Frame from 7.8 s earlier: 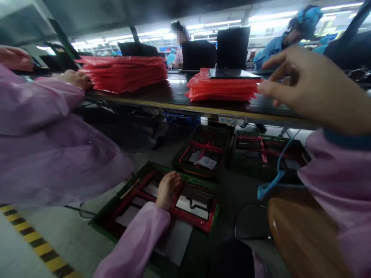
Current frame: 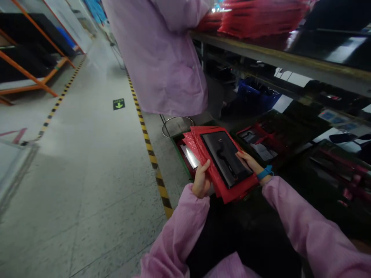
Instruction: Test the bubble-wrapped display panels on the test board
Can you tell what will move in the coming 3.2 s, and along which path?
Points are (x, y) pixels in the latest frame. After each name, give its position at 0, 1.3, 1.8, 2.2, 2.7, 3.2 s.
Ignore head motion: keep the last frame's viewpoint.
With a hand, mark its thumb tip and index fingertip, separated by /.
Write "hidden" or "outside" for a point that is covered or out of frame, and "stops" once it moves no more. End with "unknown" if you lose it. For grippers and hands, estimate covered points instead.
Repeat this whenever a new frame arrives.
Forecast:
display panels in red bubble wrap: (225, 160) (242, 146) (225, 139) (213, 143) (214, 141) hidden
display panels in red bubble wrap: hidden (202, 147) (198, 152) (193, 152) stops
left hand: (210, 159)/(210, 156) (199, 151)/(196, 147) (189, 149)/(189, 150) (188, 150)/(185, 151) (216, 157)/(210, 152) (205, 162)/(207, 158)
right hand: (235, 153)/(235, 153) (246, 143)/(247, 141) (229, 134)/(228, 130) (216, 138)/(215, 135) (215, 134)/(216, 133) unknown

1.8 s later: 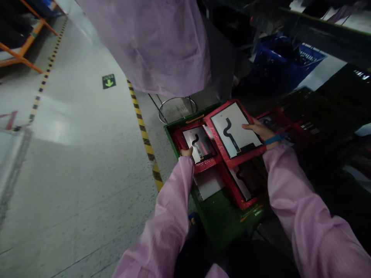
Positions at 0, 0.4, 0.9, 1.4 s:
display panels in red bubble wrap: (235, 131) (218, 134) (220, 132) hidden
left hand: (187, 142)/(187, 143) (186, 143)/(182, 144) (220, 155)/(214, 147) (207, 159)/(210, 153)
right hand: (241, 125)/(241, 119) (223, 128)/(222, 124) (222, 122)/(223, 122) unknown

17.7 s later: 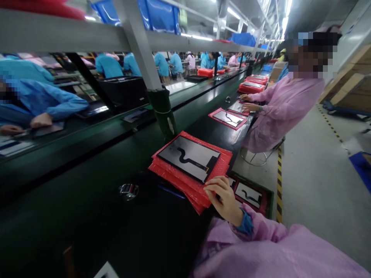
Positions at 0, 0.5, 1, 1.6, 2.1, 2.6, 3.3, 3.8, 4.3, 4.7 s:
single display panel on red bubble wrap: (189, 158) (189, 158) (189, 158) (191, 195) (165, 246) (153, 230) (147, 233) (140, 239) stops
right hand: (208, 191)/(205, 191) (209, 193)/(207, 187) (210, 188)/(207, 191) (235, 213)/(234, 202) (194, 239)/(186, 229) (183, 225)/(181, 208) (180, 230)/(178, 208) unknown

